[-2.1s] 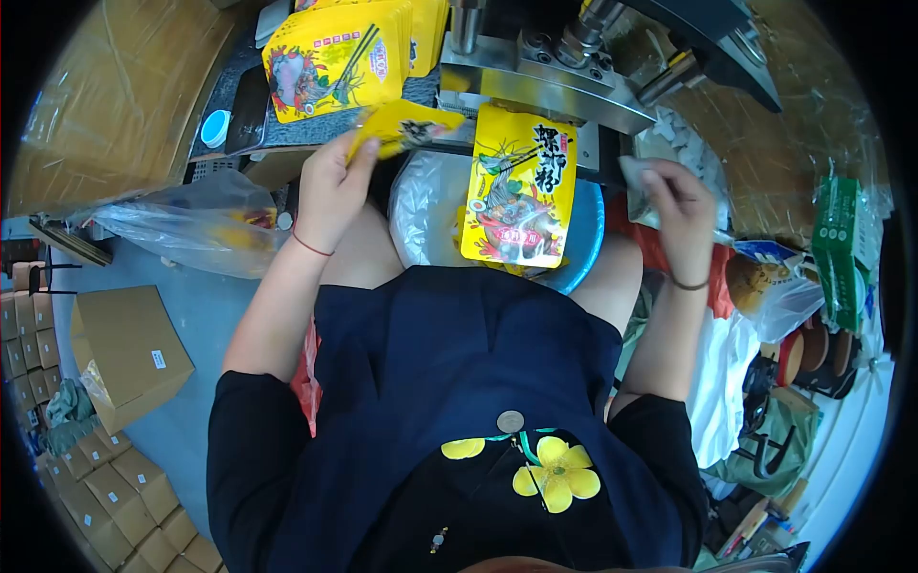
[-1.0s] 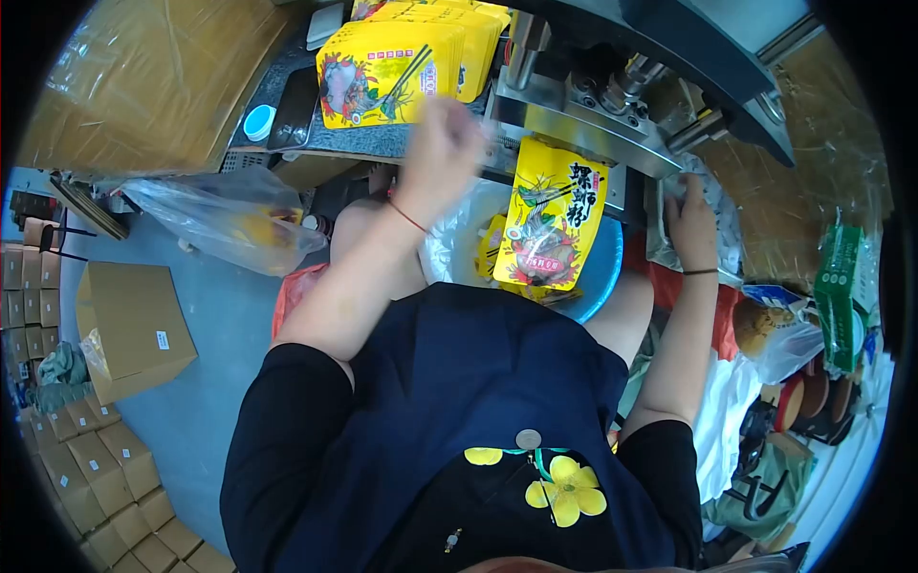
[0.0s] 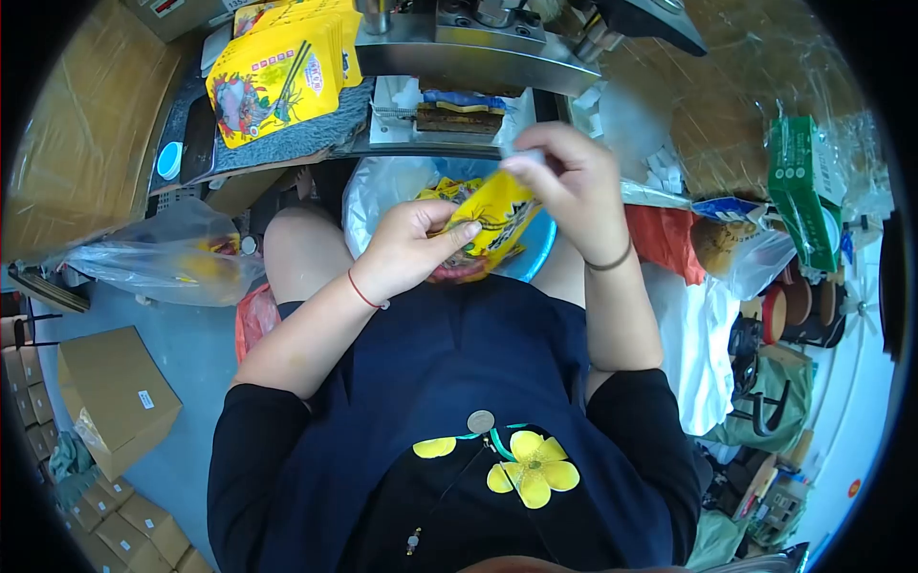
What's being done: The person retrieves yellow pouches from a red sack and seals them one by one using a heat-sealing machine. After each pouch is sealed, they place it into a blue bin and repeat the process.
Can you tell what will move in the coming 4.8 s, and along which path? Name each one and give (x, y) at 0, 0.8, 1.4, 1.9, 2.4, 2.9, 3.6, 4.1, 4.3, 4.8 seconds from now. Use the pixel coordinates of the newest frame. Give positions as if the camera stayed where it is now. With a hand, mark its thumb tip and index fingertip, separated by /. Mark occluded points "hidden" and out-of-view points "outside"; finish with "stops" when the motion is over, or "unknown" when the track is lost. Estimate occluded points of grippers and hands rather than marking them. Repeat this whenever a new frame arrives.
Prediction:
yellow printed pouch: (485, 226) (501, 241) (452, 175) (455, 177) hidden hidden hidden hidden hidden hidden
yellow printed pouch: (273, 86) (273, 86) (273, 86) (375, 154) (490, 240) (453, 175) hidden hidden hidden hidden
yellow printed pouch: hidden hidden hidden (267, 89) (267, 89) (267, 89) (471, 216) (458, 175) stops
yellow printed pouch: hidden hidden hidden hidden hidden hidden (268, 91) (268, 91) (268, 91) (394, 158)
white plastic spout: (522, 162) (541, 169) hidden hidden hidden hidden hidden hidden hidden hidden
white plastic spout: hidden hidden (600, 141) (516, 162) (520, 164) hidden hidden hidden hidden hidden
white plastic spout: hidden hidden hidden hidden hidden (590, 124) (490, 144) hidden hidden hidden
left hand: (476, 229)/(478, 229) (497, 245)/(510, 240) (430, 145)/(429, 133) (365, 173)/(364, 160) (484, 232)/(499, 225) (387, 120)/(371, 97) (456, 210)/(468, 211) (451, 163)/(463, 150) (368, 124)/(345, 97) (380, 182)/(375, 177)
right hand: (515, 162)/(523, 150) (535, 166)/(536, 167) (600, 145)/(602, 129) (520, 157)/(522, 144) (545, 138)/(538, 134) (590, 124)/(592, 112) (495, 144)/(492, 143) (594, 126)/(596, 109) (602, 128)/(603, 110) (613, 123)/(622, 109)

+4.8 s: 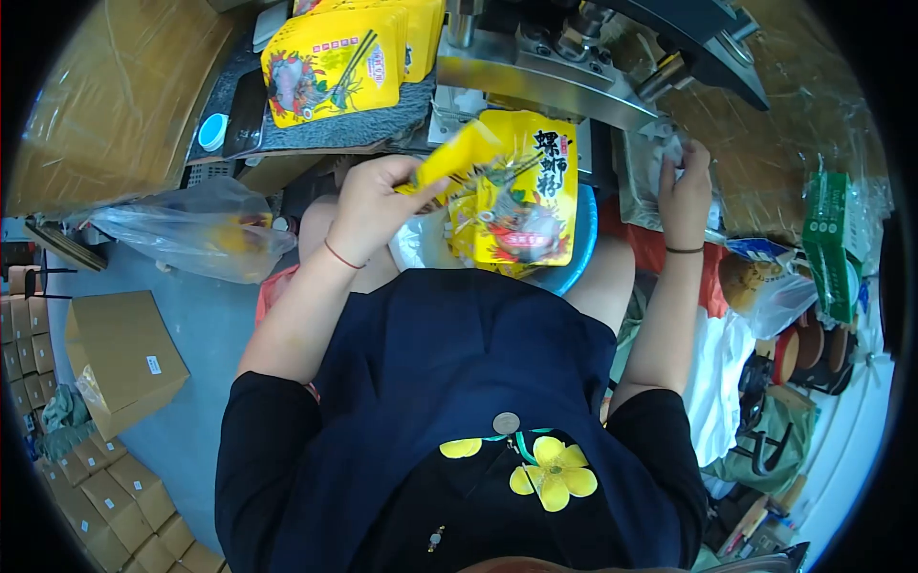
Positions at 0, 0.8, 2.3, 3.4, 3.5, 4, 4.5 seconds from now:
yellow printed pouch: (456, 160) (554, 251) (518, 249) hidden hidden hidden hidden
yellow printed pouch: (330, 69) (330, 69) (525, 206) (515, 187) (515, 187) hidden hidden
yellow printed pouch: hidden hidden (343, 74) (346, 91) (373, 135) (531, 230) (551, 246)
white plastic spout: (671, 152) (591, 175) hidden hidden hidden hidden hidden
white plastic spout: hidden hidden hidden hidden (667, 165) (558, 167) (580, 187)
left hand: (441, 183)/(435, 177) (549, 254)/(554, 251) (501, 212)/(501, 209) (384, 111)/(374, 71) (383, 144)/(386, 110) (526, 218)/(532, 223) (549, 247)/(557, 246)
right hand: (667, 155)/(676, 143) (612, 168)/(604, 167) (579, 158)/(566, 144) (666, 169)/(670, 155) (664, 166)/(665, 154) (560, 167)/(565, 153) (591, 183)/(589, 173)

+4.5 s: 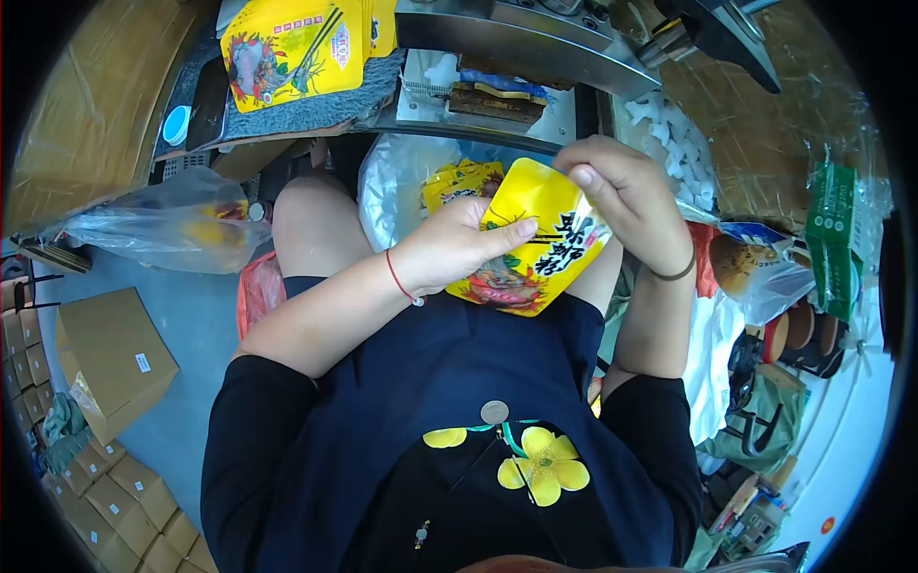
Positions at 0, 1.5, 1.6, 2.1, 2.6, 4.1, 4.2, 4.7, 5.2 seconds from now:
yellow printed pouch: (291, 54) (511, 218) (497, 178) (491, 169) (491, 169) hidden hidden hidden hidden
yellow printed pouch: hidden (292, 56) (292, 56) (314, 83) (509, 192) (512, 245) (512, 245) hidden hidden
yellow printed pouch: hidden hidden hidden (269, 38) (269, 38) (500, 196) (516, 208) (514, 223) (522, 241)
white plastic spout: hidden (544, 136) (515, 87) hidden hidden hidden hidden hidden hidden
white plastic spout: hidden hidden hidden (661, 145) (541, 132) hidden hidden hidden hidden
white plastic spout: hidden hidden hidden hidden hidden (602, 153) (581, 156) (553, 147) (568, 167)
left hand: (530, 232)/(539, 230) (509, 225)/(525, 206) (496, 186)/(512, 167) (339, 110)/(325, 68) (478, 201)/(481, 199) (475, 202)/(469, 196) (493, 210)/(488, 204) (509, 235)/(523, 221) (513, 251)/(528, 236)
right hand: (577, 164)/(575, 152) (627, 134)/(619, 115) (639, 140)/(633, 115) (667, 152)/(663, 124) (558, 143)/(561, 123) (621, 144)/(614, 139) (590, 146)/(584, 143) (624, 127)/(617, 117) (580, 154)/(570, 145)

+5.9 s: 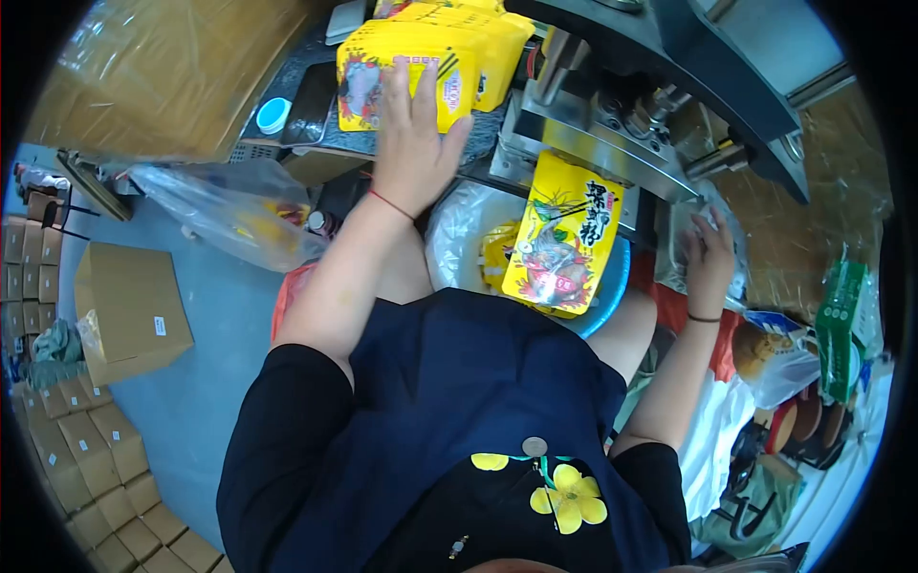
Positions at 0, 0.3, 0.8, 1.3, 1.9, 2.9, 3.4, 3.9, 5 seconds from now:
yellow printed pouch: (404, 83) (481, 169) (580, 304) (571, 236) (582, 241) hidden hidden hidden hidden
yellow printed pouch: hidden (406, 82) (406, 82) (406, 82) (535, 215) (600, 251) (600, 251) hidden hidden
yellow printed pouch: hidden hidden hidden hidden (412, 87) (412, 87) (527, 215) (586, 302) (562, 295)
yellow printed pouch: hidden hidden hidden hidden hidden hidden (414, 85) (414, 85) (578, 252)
white plastic spout: hidden hidden hidden hidden hidden (692, 230) (665, 234) (637, 245) (605, 202)
left hand: (472, 136)/(447, 85) (455, 188)/(458, 172) (579, 290)/(587, 289) (560, 208)/(564, 192) (514, 229)/(509, 221) (496, 146)/(476, 110) (507, 231)/(504, 217) (573, 303)/(588, 291) (546, 266)/(541, 256)
right hand: (695, 230)/(700, 220) (689, 229)/(692, 224) (629, 228)/(622, 225) (685, 234)/(697, 219) (642, 234)/(642, 223) (685, 234)/(693, 222) (673, 237)/(673, 217) (657, 231)/(651, 219) (629, 223)/(627, 214)

